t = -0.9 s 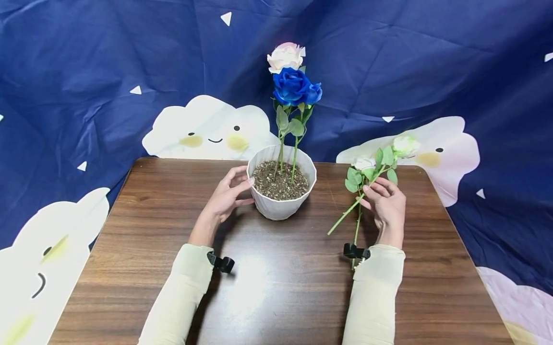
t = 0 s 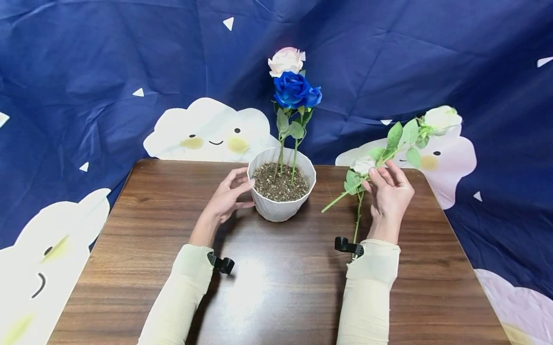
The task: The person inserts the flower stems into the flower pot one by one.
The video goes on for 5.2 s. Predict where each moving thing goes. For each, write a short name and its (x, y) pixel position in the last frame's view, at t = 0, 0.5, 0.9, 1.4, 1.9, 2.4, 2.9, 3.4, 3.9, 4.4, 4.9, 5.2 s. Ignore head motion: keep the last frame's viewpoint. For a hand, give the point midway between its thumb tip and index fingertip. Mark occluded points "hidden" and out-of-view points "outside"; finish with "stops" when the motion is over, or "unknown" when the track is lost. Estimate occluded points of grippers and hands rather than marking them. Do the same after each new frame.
pale green rose: (393, 154) (398, 147) (400, 143) (402, 123) (401, 100) (348, 97) (320, 104) (312, 113) (313, 115) (315, 119) stops
right hand: (383, 164) (378, 161) (375, 160) (370, 147) (360, 134) (324, 139) (310, 146) (306, 153) (309, 155) (313, 153) (343, 160) (358, 173)

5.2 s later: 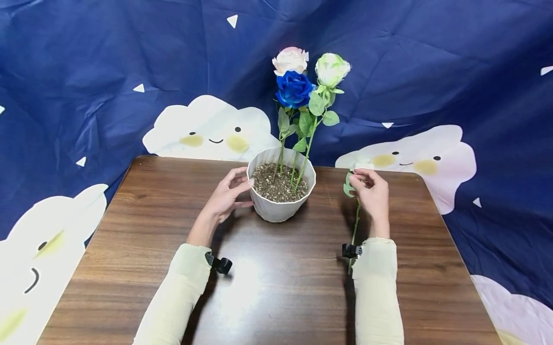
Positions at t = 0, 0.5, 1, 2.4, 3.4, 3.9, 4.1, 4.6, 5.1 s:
white rose: (359, 211) (359, 211) (358, 211) (365, 193) (375, 180) (378, 176) (376, 174) (372, 168) (374, 159)
right hand: (358, 176) (372, 199) (364, 207) (362, 195) (368, 182) (371, 177) (372, 173) (370, 165) (367, 158)

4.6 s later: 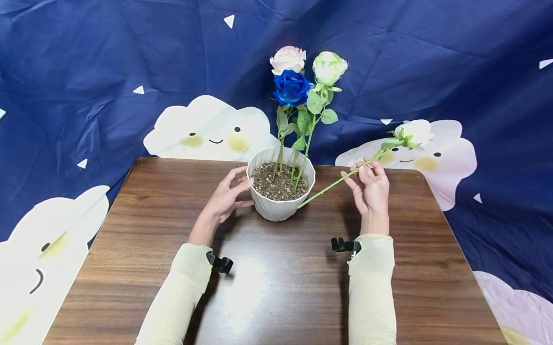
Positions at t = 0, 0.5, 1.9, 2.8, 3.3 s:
white rose: (368, 163) (372, 154) (302, 131) (283, 120) (294, 122)
right hand: (369, 162) (367, 155) (300, 148) (285, 145) (296, 143)

